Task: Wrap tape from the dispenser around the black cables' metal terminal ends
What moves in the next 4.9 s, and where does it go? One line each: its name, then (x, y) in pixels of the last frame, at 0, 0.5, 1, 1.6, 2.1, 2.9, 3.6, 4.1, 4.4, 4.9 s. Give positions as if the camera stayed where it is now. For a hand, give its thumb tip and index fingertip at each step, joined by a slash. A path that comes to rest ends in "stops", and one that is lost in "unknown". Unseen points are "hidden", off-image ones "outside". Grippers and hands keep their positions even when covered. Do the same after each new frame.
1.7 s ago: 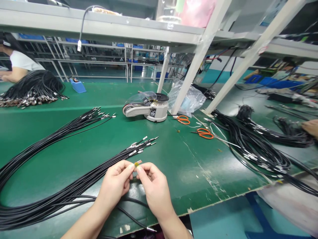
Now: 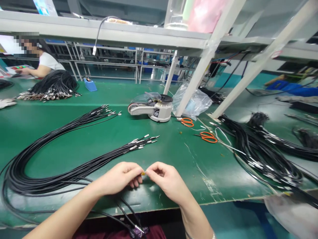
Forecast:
black cable with metal terminal: (141, 173) (140, 176) (143, 177) (144, 179) (147, 182) (139, 208) hidden hidden hidden hidden
black cable with metal terminal: hidden hidden hidden hidden hidden (131, 150) (137, 155) (138, 156) (137, 156) (136, 156)
piece of yellow tape: (143, 173) (146, 174) (147, 176) (147, 179) hidden hidden hidden hidden hidden hidden
left hand: (141, 169)/(142, 178) (139, 177)/(140, 180) (142, 177)/(141, 183) (146, 180)/(144, 185) (147, 181)/(146, 190) (131, 149)/(132, 153) (133, 158)/(137, 158) (135, 159)/(139, 157) (133, 158)/(138, 155) (131, 158)/(136, 157)
right hand: (147, 170)/(147, 175) (149, 170)/(149, 176) (149, 172)/(150, 179) (149, 176)/(150, 182) (150, 178)/(151, 184) (148, 162)/(146, 165) (141, 151)/(142, 155) (163, 100)/(161, 102) (160, 97)/(159, 98) (137, 159)/(138, 165)

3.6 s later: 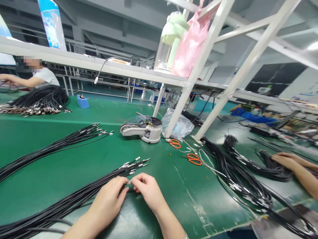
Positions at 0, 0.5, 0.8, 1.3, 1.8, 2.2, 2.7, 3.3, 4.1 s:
black cable with metal terminal: (129, 182) (130, 183) (129, 183) (127, 183) (125, 185) (125, 184) (127, 183) (124, 181) (122, 187)
left hand: (124, 186)/(128, 186) (126, 186)/(130, 184) (124, 186)/(129, 181) (122, 186)/(127, 184) (121, 189)/(127, 190) (120, 189)/(128, 188) (120, 189)/(129, 183) (121, 186)/(125, 183) (124, 186)/(121, 196)
right hand: (133, 176)/(134, 181) (153, 122)/(151, 124) (151, 120)/(150, 121) (129, 187)/(130, 194) (127, 186)/(126, 192) (126, 185)/(125, 191) (126, 184)/(125, 190) (131, 184)/(128, 186) (126, 188)/(124, 192)

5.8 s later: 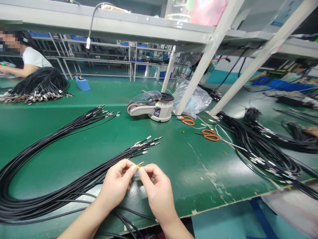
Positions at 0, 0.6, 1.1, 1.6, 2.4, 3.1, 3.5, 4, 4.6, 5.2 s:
black cable with metal terminal: (136, 167) (139, 166) (139, 166) (142, 164) (135, 167) (134, 167) (134, 167) (135, 167) (140, 180) (146, 180)
piece of yellow tape: (139, 166) (144, 167) (142, 167) (140, 167) (138, 167) (137, 165) (136, 166) (137, 166) (142, 180) (147, 182)
left hand: (139, 165)/(137, 173) (137, 169)/(139, 168) (134, 171)/(142, 172) (134, 172)/(144, 165) (136, 166)/(135, 175) (137, 166)/(134, 175) (138, 165)/(134, 175) (137, 166)/(135, 177) (142, 180)/(138, 190) (148, 181)/(150, 188)
right hand: (140, 169)/(139, 173) (145, 170)/(144, 174) (142, 170)/(141, 172) (142, 168)/(142, 172) (139, 169)/(138, 173) (138, 167)/(137, 172) (139, 169)/(137, 174) (139, 168)/(138, 173) (144, 180)/(142, 177) (151, 181)/(151, 184)

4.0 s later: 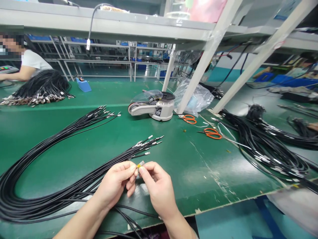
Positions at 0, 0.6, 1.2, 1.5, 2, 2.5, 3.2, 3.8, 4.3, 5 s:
black cable with metal terminal: (137, 167) (142, 180) (149, 180) (146, 184) (146, 192) (148, 194) (150, 193) (155, 197) (150, 218) (154, 219)
piece of yellow tape: (139, 165) (145, 179) (149, 181) (151, 182) (153, 191) (153, 193) (154, 192) hidden hidden hidden
left hand: (139, 165)/(137, 176) (144, 179)/(140, 189) (150, 180)/(153, 188) (139, 182)/(145, 175) (142, 194)/(145, 190) (149, 195)/(150, 197) (152, 194)/(150, 199) (155, 195)/(152, 205) (149, 194)/(148, 200) (130, 158)/(130, 149)
right hand: (141, 167)/(140, 172) (146, 179)/(145, 177) (154, 180)/(154, 183) (156, 181)/(157, 186) (157, 188)/(156, 188) (156, 190)/(157, 194) (157, 189)/(158, 196) (159, 195)/(159, 201) (164, 213)/(167, 224) (144, 149)/(141, 149)

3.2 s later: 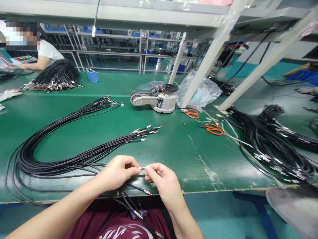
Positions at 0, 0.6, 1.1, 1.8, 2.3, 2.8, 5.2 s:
black cable with metal terminal: (140, 169) (143, 173) (137, 188) (140, 189) (140, 189) hidden hidden
left hand: (141, 170)/(139, 174) (143, 171)/(140, 179) (139, 170)/(138, 175) (127, 141)/(128, 133) (116, 137)/(118, 135) (120, 143)/(121, 141) unknown
right hand: (145, 166)/(147, 172) (147, 171)/(147, 176) (149, 186)/(151, 195) (141, 135)/(139, 135) (130, 142)/(125, 140) (142, 137)/(138, 139) (161, 89)/(160, 91)

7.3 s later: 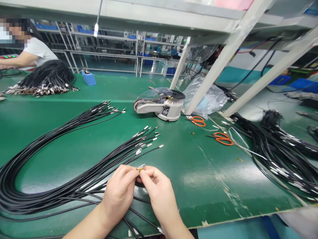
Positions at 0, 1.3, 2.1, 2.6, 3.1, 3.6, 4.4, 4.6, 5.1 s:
black cable with metal terminal: (138, 169) (137, 169) (138, 173) (138, 175) (138, 174) (137, 174) (138, 189) (140, 186) (146, 181)
piece of yellow tape: (140, 169) (140, 169) (141, 174) (141, 174) (140, 174) (140, 174) (140, 188) (143, 184) hidden
left hand: (134, 174)/(144, 172) (133, 173)/(138, 168) (137, 174)/(139, 178) (139, 175)/(138, 182) (140, 174)/(138, 180) (140, 174)/(136, 182) (139, 190)/(134, 200) (143, 187)/(138, 194) (145, 185)/(148, 183)
right hand: (140, 170)/(140, 178) (147, 175)/(142, 168) (141, 178)/(140, 182) (141, 177)/(142, 183) (141, 177)/(140, 183) (140, 177)/(139, 183) (139, 189)/(141, 187) (145, 185)/(143, 184) (149, 180)/(149, 185)

